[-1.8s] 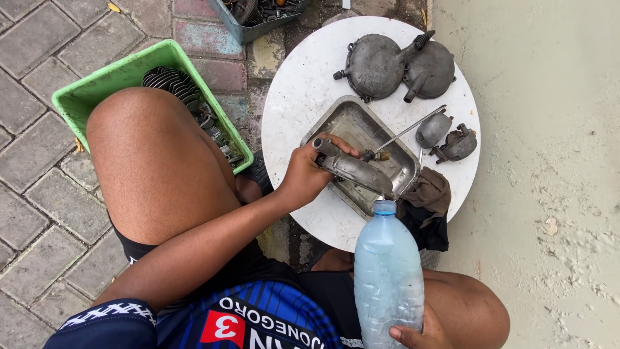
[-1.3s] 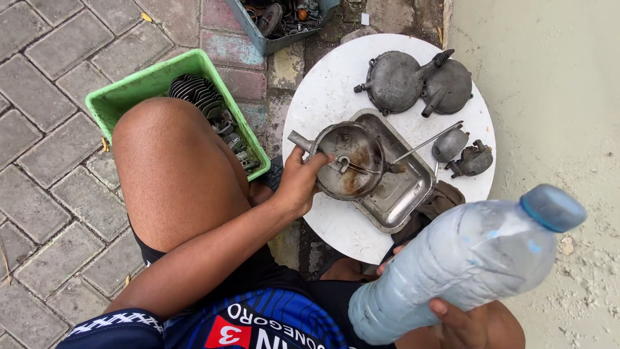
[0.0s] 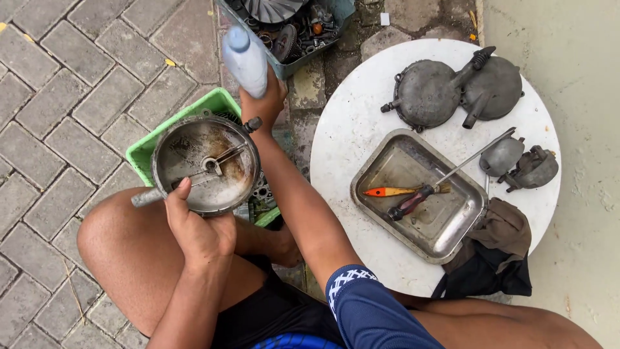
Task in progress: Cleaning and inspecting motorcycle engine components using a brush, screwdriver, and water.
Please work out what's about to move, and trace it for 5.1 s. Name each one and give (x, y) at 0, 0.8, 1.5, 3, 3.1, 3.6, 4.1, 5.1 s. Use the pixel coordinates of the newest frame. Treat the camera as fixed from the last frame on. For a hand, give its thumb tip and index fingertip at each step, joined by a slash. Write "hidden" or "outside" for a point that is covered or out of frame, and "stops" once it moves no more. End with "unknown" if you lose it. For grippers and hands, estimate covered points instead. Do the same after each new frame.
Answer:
plastic bottle with blue cap: (247, 66) (263, 93) (268, 98) stops
round metal engine cover with stained interior: (206, 165) (247, 159) (381, 157) (412, 170) (414, 174) (437, 188) (449, 194) (435, 191)
orange-handled brush: (405, 191) (405, 191) (463, 215) (560, 242) (578, 261) (567, 274) (588, 294) (555, 281)
left hand: (185, 175)/(179, 168) (225, 167)/(214, 157) (362, 144)/(350, 128) (391, 168)/(386, 139) (394, 181)/(389, 144) (421, 188)/(418, 154) (433, 199)/(438, 162) (426, 195)/(426, 156)
right hand: (245, 80)/(268, 59) (253, 152)/(256, 141) (387, 197)/(409, 179) (530, 232)/(525, 229) (557, 254)/(549, 249) (499, 255)/(485, 248) (501, 249)/(486, 247) (484, 241)/(474, 234)

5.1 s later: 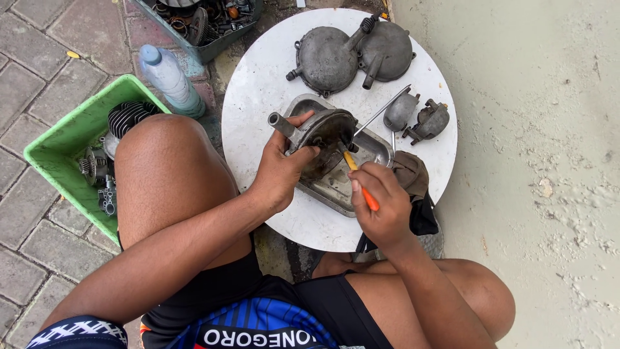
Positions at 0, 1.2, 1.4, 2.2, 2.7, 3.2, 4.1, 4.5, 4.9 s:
round metal engine cover with stained interior: (323, 143) (339, 164) (338, 165) (338, 168) (340, 172) (341, 175) (338, 169) (342, 174) (343, 175)
orange-handled brush: (356, 173) (371, 165) (359, 178) (379, 172) (354, 193) (350, 194) (374, 188) (358, 198) (363, 195)
left hand: (315, 148)/(310, 111) (303, 124)/(321, 135) (309, 127)/(321, 136) (311, 133)/(319, 145) (318, 131)/(330, 144) (318, 136)/(331, 148) (319, 130)/(319, 131) (329, 132)/(330, 146) (326, 130)/(329, 143)
right hand: (359, 178)/(352, 174) (373, 169)/(365, 163) (369, 174)/(356, 174) (377, 179)/(368, 174) (364, 194)/(352, 194) (357, 200)/(347, 196) (381, 196)/(370, 197) (360, 211)/(352, 207) (363, 199)/(356, 199)

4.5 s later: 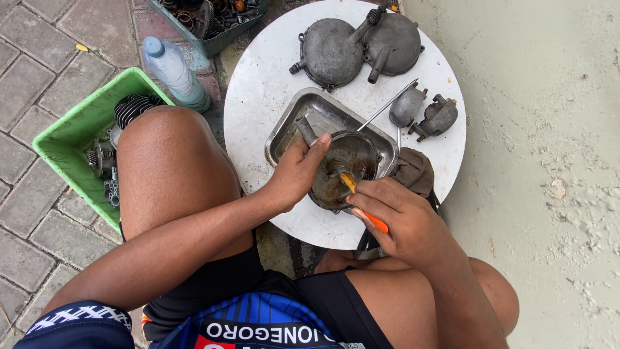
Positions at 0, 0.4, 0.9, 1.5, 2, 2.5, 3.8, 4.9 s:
orange-handled brush: (356, 194) (361, 191) (385, 194) (362, 192) (369, 182) (354, 194) (343, 204) (367, 188)
left hand: (329, 126)/(331, 141) (326, 124)/(330, 138) (318, 131)/(323, 146) (318, 125)/(326, 143) (322, 127)/(326, 143) (316, 127)/(320, 147) (325, 127)/(320, 142) (324, 126)/(321, 143)
right hand: (358, 207)/(350, 203) (362, 195)/(355, 195) (397, 187)/(388, 190) (354, 191)/(367, 187) (363, 180)/(372, 179) (346, 195)/(350, 194) (338, 208)/(342, 216) (357, 189)/(358, 203)

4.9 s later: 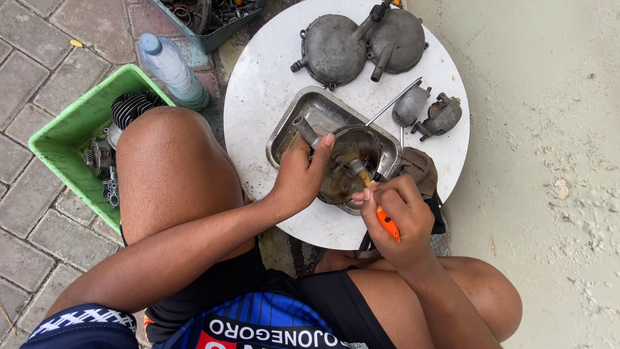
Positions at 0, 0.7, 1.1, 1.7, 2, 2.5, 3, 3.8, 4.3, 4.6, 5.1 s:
round metal engine cover with stained interior: (347, 164) (345, 162) (347, 161) (352, 166) (357, 169) (354, 156) (342, 137) (337, 136) (336, 137) (340, 142) (347, 161)
orange-handled brush: (372, 192) (358, 202) (371, 191) (369, 188) (383, 183) (386, 197) (367, 213) (369, 211) (360, 201) (368, 211) (386, 190)
left hand: (328, 127)/(324, 143) (325, 134)/(321, 151) (323, 132)/(321, 150) (324, 125)/(339, 133) (332, 122)/(348, 134) (316, 117)/(334, 119) (303, 115)/(318, 103) (301, 115)/(314, 105) (305, 117)/(315, 108) (309, 122)/(321, 112) (322, 136)/(333, 128)
right hand: (362, 193)/(363, 207) (357, 193)/(361, 206) (366, 189)/(364, 202) (372, 186)/(371, 190) (384, 182)/(381, 185) (383, 189)/(379, 200) (364, 215)/(363, 216) (367, 213)/(364, 219) (363, 208)/(360, 210) (367, 208)/(365, 217) (391, 196)/(383, 202)

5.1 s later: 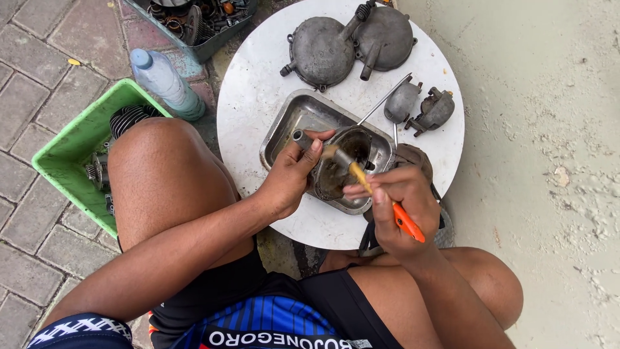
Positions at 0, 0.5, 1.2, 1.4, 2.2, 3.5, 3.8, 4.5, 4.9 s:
round metal engine cover with stained interior: (340, 163) (340, 165) (335, 166) (338, 164) (319, 168) (306, 142) (274, 105) (287, 145) (287, 155)
orange-handled brush: (373, 191) (383, 179) (386, 178) (398, 163) (419, 171) (377, 205) (338, 169) (383, 164) (375, 185)
left hand: (314, 140)/(324, 132) (320, 140)/(332, 132) (323, 142)/(335, 133) (317, 137)/(329, 131) (293, 118)/(306, 130) (261, 102)/(277, 113) (216, 83)/(239, 86) (253, 131)/(252, 124) (256, 143)/(259, 134)
right hand: (378, 197)/(372, 202) (395, 176)/(387, 184) (396, 165)/(387, 175) (406, 157)/(401, 167) (420, 159)/(408, 170) (385, 191)/(370, 203) (333, 168)/(331, 167) (388, 156)/(377, 161) (383, 181)/(370, 182)

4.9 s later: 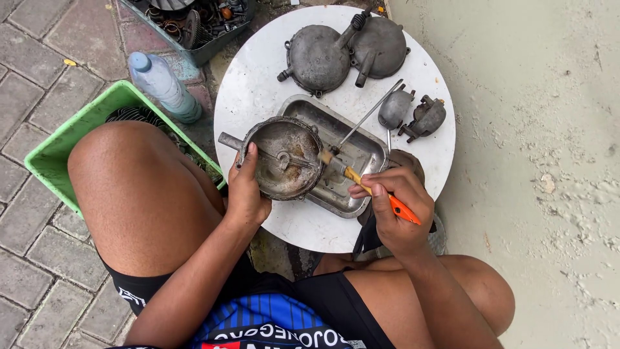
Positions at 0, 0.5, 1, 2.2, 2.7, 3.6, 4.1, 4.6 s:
round metal engine cover with stained interior: (282, 158) (271, 149) (266, 146) (281, 158) (289, 160) (290, 172) (295, 177) (294, 176)
orange-handled brush: (367, 187) (387, 191) (358, 167) (454, 160) (453, 149) (351, 232) (370, 218) (336, 255)
long screwdriver with dark red handle: (353, 131) (353, 131) (350, 128) (391, 132) (387, 137) stops
left hand: (251, 146)/(254, 136) (237, 148)/(236, 140) (234, 139)/(232, 133) (256, 145)/(255, 138) (261, 144)/(267, 139) (260, 153)/(272, 152) (277, 175)/(270, 171) (279, 173)/(271, 170)
right hand: (375, 184)/(362, 185) (371, 172)/(365, 191) (312, 147)/(338, 154) (423, 153)/(421, 147) (442, 146)/(443, 142) (361, 232)/(348, 229) (374, 231)/(364, 223) (346, 259)/(340, 254)

